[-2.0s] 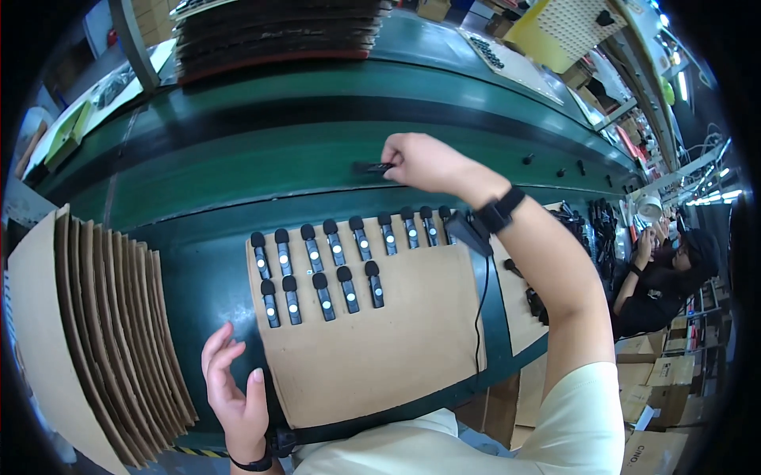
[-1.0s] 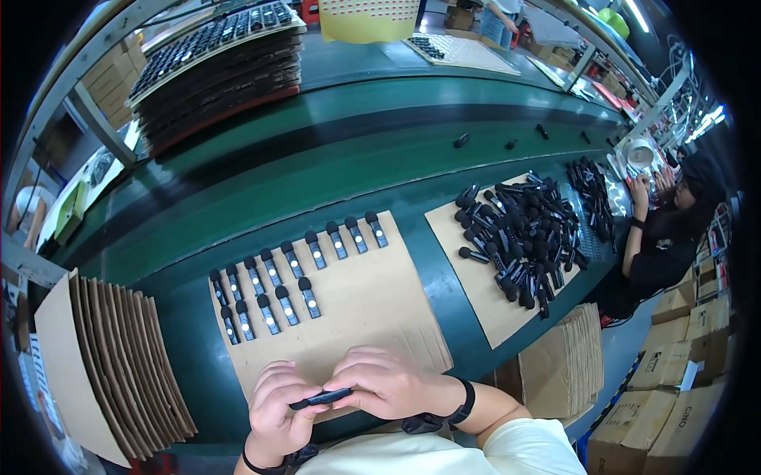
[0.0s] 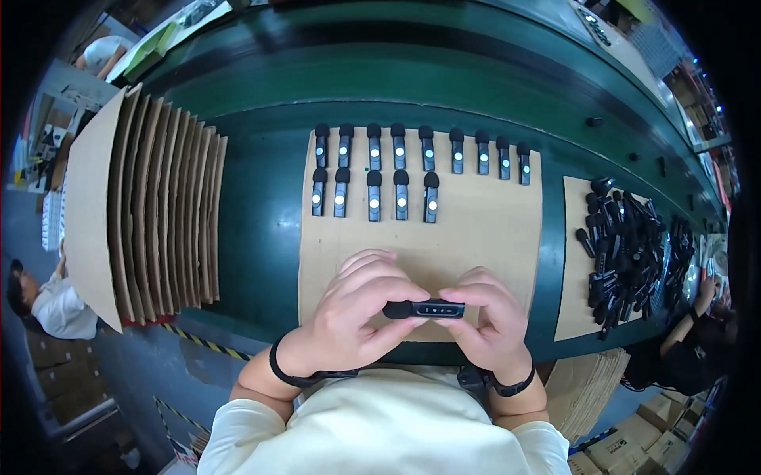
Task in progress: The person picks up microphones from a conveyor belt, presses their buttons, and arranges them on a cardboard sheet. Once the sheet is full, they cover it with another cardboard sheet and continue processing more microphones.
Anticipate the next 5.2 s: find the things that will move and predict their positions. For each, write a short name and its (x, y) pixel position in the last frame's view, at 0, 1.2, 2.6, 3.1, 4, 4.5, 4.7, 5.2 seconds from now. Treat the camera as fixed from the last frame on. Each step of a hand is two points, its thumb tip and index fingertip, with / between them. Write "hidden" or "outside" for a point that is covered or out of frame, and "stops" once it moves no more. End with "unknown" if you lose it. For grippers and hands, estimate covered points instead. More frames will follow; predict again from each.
black clip-on microphone: (424, 310) (440, 283) (457, 201) stops
black clip-on microphone: (594, 121) (594, 121) (594, 121) (537, 100) (443, 344) (439, 338) (435, 326) (427, 323)
left hand: (415, 318)/(419, 294) (391, 304)/(390, 279) (281, 255)/(279, 238) (302, 266)/(296, 248) (430, 355)/(429, 320) (436, 349)/(431, 320) (430, 340)/(426, 309) (411, 331)/(420, 307)
right hand: (432, 319)/(442, 294) (450, 296)/(452, 276) (564, 143)/(561, 120) (545, 112)/(545, 101) (439, 351)/(457, 320) (433, 350)/(448, 321) (432, 343)/(447, 314) (432, 328)/(443, 302)

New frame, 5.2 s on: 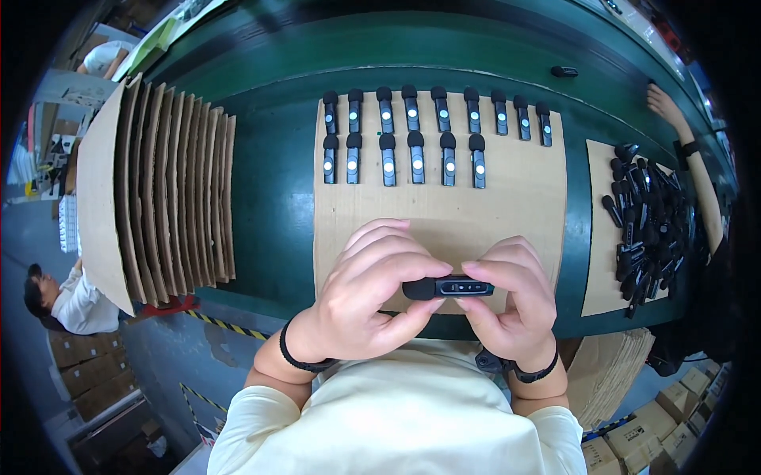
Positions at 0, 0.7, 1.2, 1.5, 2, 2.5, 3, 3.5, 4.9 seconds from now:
black clip-on microphone: (448, 287) (442, 282) (457, 280) (516, 221) (505, 180) (503, 161) stops
black clip-on microphone: (564, 71) (564, 71) (564, 71) (564, 71) (564, 71) (564, 71) (463, 43) (440, 69) (451, 277)
left hand: (432, 298)/(441, 270) (442, 300)/(440, 265) (439, 288)/(445, 262) (403, 271)/(403, 248) (319, 235)/(313, 221) unknown
right hand: (455, 295)/(466, 264) (451, 293)/(461, 267) (458, 293)/(468, 268) (520, 235)/(523, 210) (514, 213)/(514, 202) (530, 179)/(528, 154) (479, 57)/(472, 41) (462, 101)/(451, 78) (464, 289)/(476, 264)

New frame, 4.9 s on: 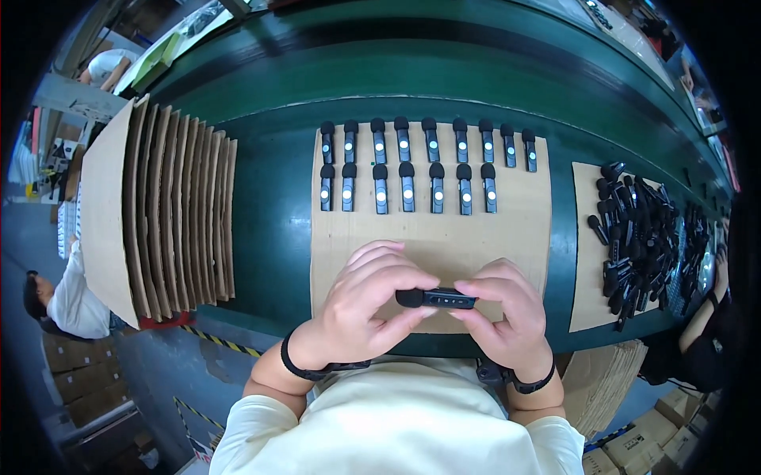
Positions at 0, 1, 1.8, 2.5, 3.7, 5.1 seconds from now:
black clip-on microphone: (435, 299) (466, 284) (517, 189) stops
black clip-on microphone: (598, 229) (598, 229) (598, 229) (598, 233) (455, 302) (447, 301)
left hand: (429, 309)/(429, 284) (428, 303)/(436, 276) (376, 282)/(375, 259) (380, 283)/(380, 262) (443, 319)/(442, 289) (439, 314)/(440, 286)
right hand: (450, 310)/(461, 286) (478, 293)/(478, 272) (521, 224)/(519, 210) (602, 243)/(608, 233) (458, 315)/(465, 291) (454, 310)/(467, 282)

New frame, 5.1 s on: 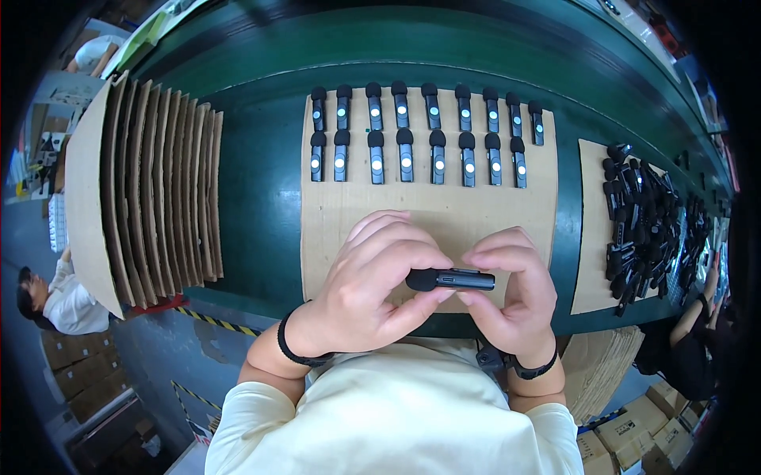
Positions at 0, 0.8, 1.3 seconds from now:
black clip-on microphone: (451, 280) (552, 207) (540, 180)
left hand: (441, 294)/(443, 264) (409, 279)/(415, 255) (392, 275)/(398, 254)
right hand: (457, 290)/(472, 259) (552, 223)/(560, 204) (546, 212)/(547, 202)

